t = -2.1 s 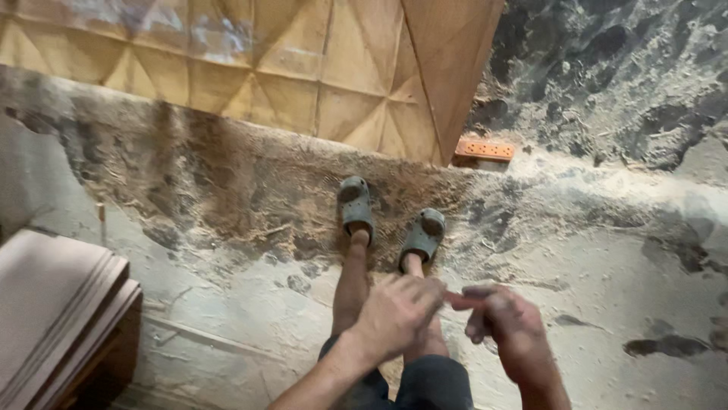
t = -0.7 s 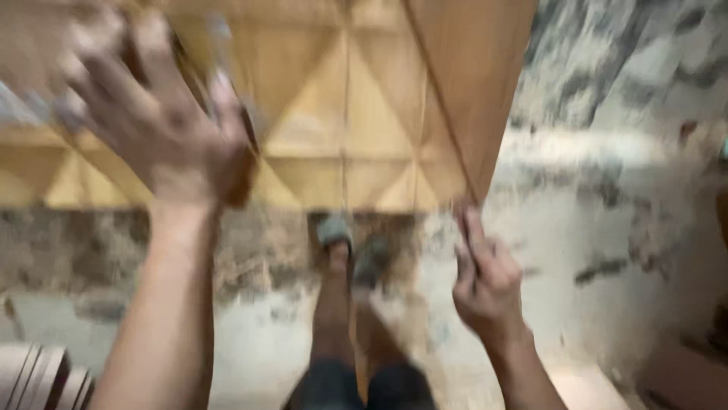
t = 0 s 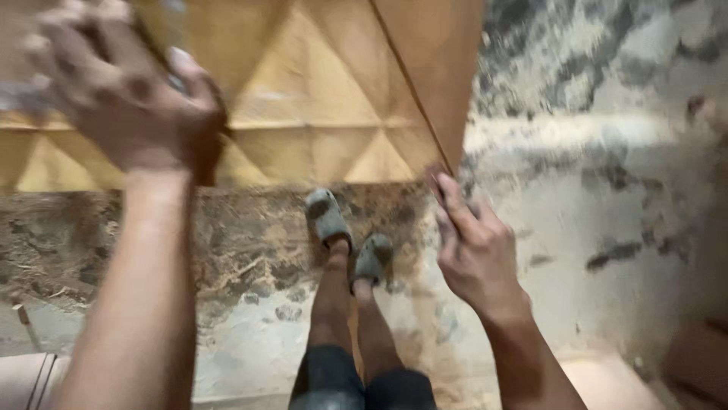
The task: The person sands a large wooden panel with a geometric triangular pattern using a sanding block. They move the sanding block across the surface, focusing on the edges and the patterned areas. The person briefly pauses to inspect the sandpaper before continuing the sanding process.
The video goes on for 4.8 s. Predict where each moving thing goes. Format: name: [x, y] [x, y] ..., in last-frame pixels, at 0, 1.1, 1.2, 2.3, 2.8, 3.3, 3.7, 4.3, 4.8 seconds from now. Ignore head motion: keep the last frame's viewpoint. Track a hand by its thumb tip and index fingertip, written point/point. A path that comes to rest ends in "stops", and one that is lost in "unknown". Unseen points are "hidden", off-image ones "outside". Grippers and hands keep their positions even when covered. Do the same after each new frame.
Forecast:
small folded sandpaper strip: [437, 184] [428, 169] [425, 163] [427, 167] [420, 141] [422, 156] [418, 156] [424, 159] [425, 150]
left hand: [149, 83]/[123, 34] [146, 70]/[100, 11] [155, 73]/[112, 20] [149, 60]/[100, 6] [154, 70]/[107, 13] [157, 80]/[114, 26] [157, 71]/[104, 15] stops
right hand: [441, 214]/[442, 173] [433, 198]/[437, 156] [431, 195]/[436, 153] [429, 203]/[433, 160] [421, 184]/[428, 142] [425, 192]/[430, 152] [426, 195]/[429, 153] [430, 196]/[433, 154] [435, 189]/[435, 147]

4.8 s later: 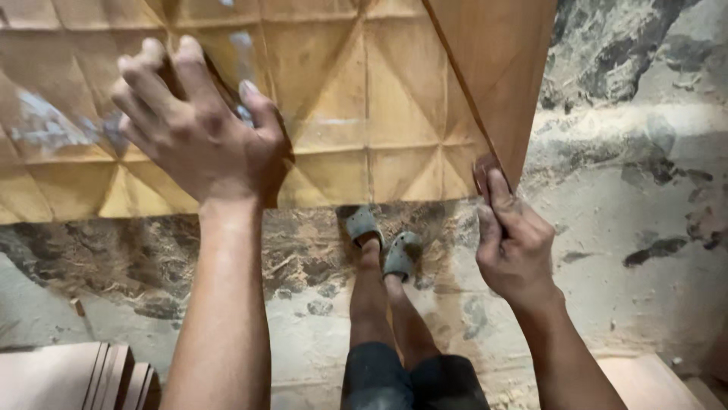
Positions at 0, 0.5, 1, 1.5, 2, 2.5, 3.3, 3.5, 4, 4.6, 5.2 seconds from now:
small folded sandpaper strip: [483, 172] [486, 193] [456, 198] [445, 200] [453, 162] [447, 177] [447, 194] [444, 191] [484, 190] [487, 190] [484, 201]
left hand: [232, 110]/[190, 62] [231, 116]/[187, 68] [234, 113]/[190, 64] [230, 102]/[179, 50] [229, 106]/[179, 54] [241, 106]/[192, 65] [229, 113]/[181, 63] [228, 117]/[185, 64] [226, 116]/[182, 63] [230, 107]/[187, 63] [235, 104]/[180, 53]
right hand: [492, 210]/[495, 170] [486, 219]/[492, 178] [465, 242]/[470, 206] [437, 233]/[449, 192] [449, 215]/[454, 173] [438, 218]/[443, 172] [438, 229]/[446, 183] [441, 228]/[447, 186] [496, 232]/[490, 185] [485, 229]/[494, 181] [488, 235]/[491, 182]

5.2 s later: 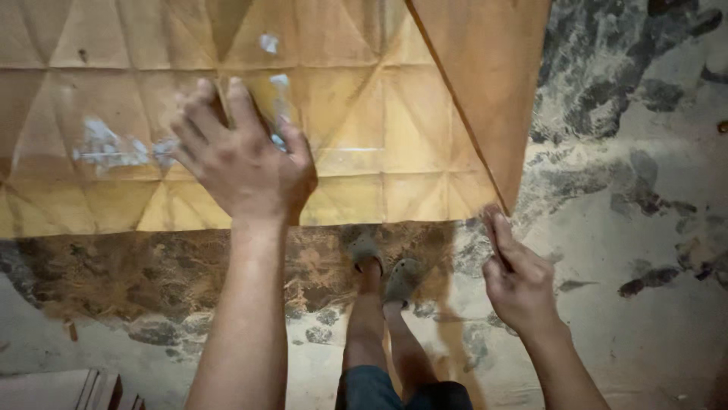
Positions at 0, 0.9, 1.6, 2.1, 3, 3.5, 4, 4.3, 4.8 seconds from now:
small folded sandpaper strip: [490, 220] [491, 212] [472, 253] [416, 167] [385, 112] [378, 159] [419, 84] [399, 92] [383, 114]
left hand: [273, 125]/[233, 81] [271, 115]/[230, 77] [277, 117]/[225, 74] [275, 115]/[226, 77] [320, 252]/[290, 210] [68, 151]/[23, 112] [84, 159]/[46, 117] [74, 167]/[26, 120] [72, 153]/[19, 110]
right hand: [493, 252]/[497, 203] [495, 249]/[496, 198] [477, 285]/[480, 238] [432, 195]/[418, 159] [403, 181]/[380, 115] [387, 207]/[365, 144] [428, 148]/[405, 95] [408, 158]/[396, 104] [389, 180]/[375, 111]

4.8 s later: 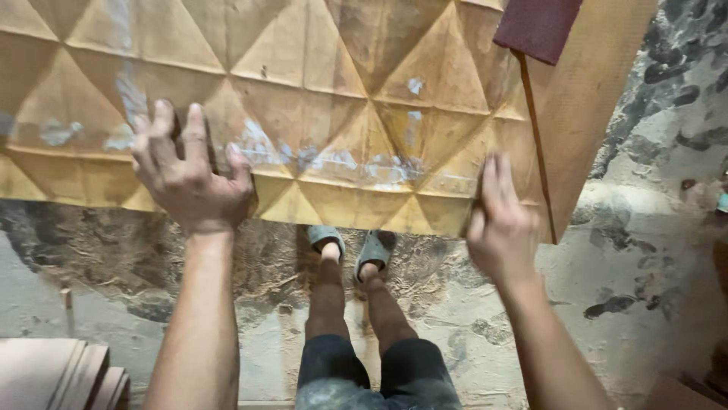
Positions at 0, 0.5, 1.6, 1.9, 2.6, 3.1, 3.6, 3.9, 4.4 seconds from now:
small folded sandpaper strip: [491, 161] [479, 150] [489, 121] [467, 131] hidden hidden [422, 154] [418, 169] [429, 175]
left hand: [228, 155]/[197, 115] [228, 151]/[194, 108] [228, 154]/[192, 105] [231, 154]/[193, 108] [229, 91]/[185, 41] [236, 114]/[195, 68] [224, 154]/[186, 109] [222, 153]/[183, 108] [227, 153]/[190, 109]
right hand: [483, 211]/[488, 159] [455, 206]/[472, 150] [452, 159]/[479, 129] [431, 184]/[458, 142] [427, 119]/[447, 68] [416, 98]/[435, 48] [403, 206]/[416, 152] [414, 205]/[415, 161] [417, 230]/[424, 177]

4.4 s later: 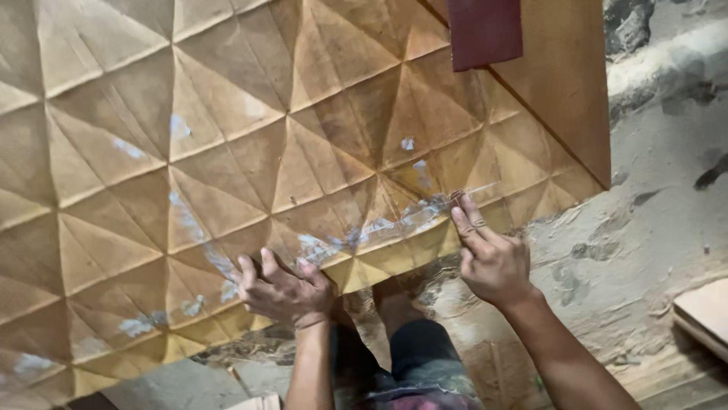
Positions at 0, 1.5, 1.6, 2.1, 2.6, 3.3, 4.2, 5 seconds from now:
small folded sandpaper strip: [457, 199] [455, 160] [454, 151] hidden hidden hidden hidden outside
maroon sandpaper sheet with white printed back: [486, 31] [486, 31] [486, 31] [486, 31] [486, 31] [486, 31] [486, 31] [481, 51]
left hand: [301, 263]/[264, 249] [271, 110]/[232, 72] [271, 113]/[233, 74] [275, 118]/[240, 81] [273, 118]/[245, 81] [270, 122]/[245, 85] [277, 111]/[244, 79] [270, 103]/[229, 69]
right hand: [470, 247]/[455, 206] [439, 197]/[450, 163] [434, 196]/[446, 159] [419, 220]/[440, 166] [430, 222]/[440, 174] [435, 207]/[459, 164] [464, 126]/[489, 93] [466, 29]/outside

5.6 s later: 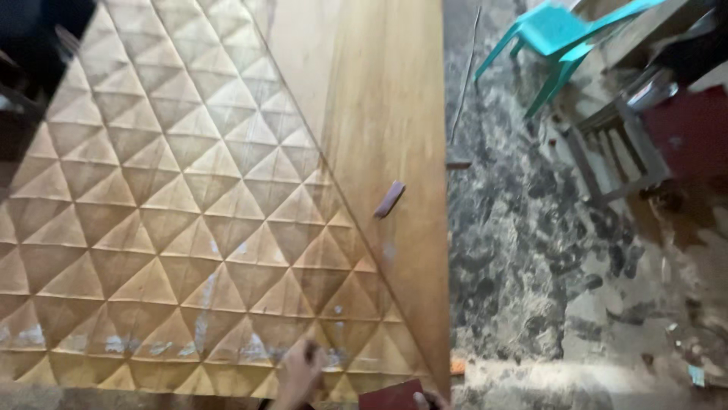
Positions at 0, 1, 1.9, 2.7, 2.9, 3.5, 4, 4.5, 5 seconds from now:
maroon sandpaper sheet with white printed back: [390, 397] [406, 342] [452, 364] [436, 344] [439, 345] [431, 344] [424, 346] [417, 350] [425, 370]
left hand: [323, 343]/[314, 336] [377, 364]/[378, 319] outside/[423, 359] outside/[421, 387] [438, 406]/[421, 380] [422, 381]/[411, 367] [413, 374]/[400, 339] [407, 373]/[402, 355] outside/[410, 371]
right hand: [415, 374]/[419, 368] outside/[419, 409] [463, 385]/[468, 380] outside/[452, 390] [454, 404]/[454, 384] [441, 381]/[456, 371] [431, 381]/[451, 366] [417, 391]/[423, 364] [426, 399]/[438, 366]

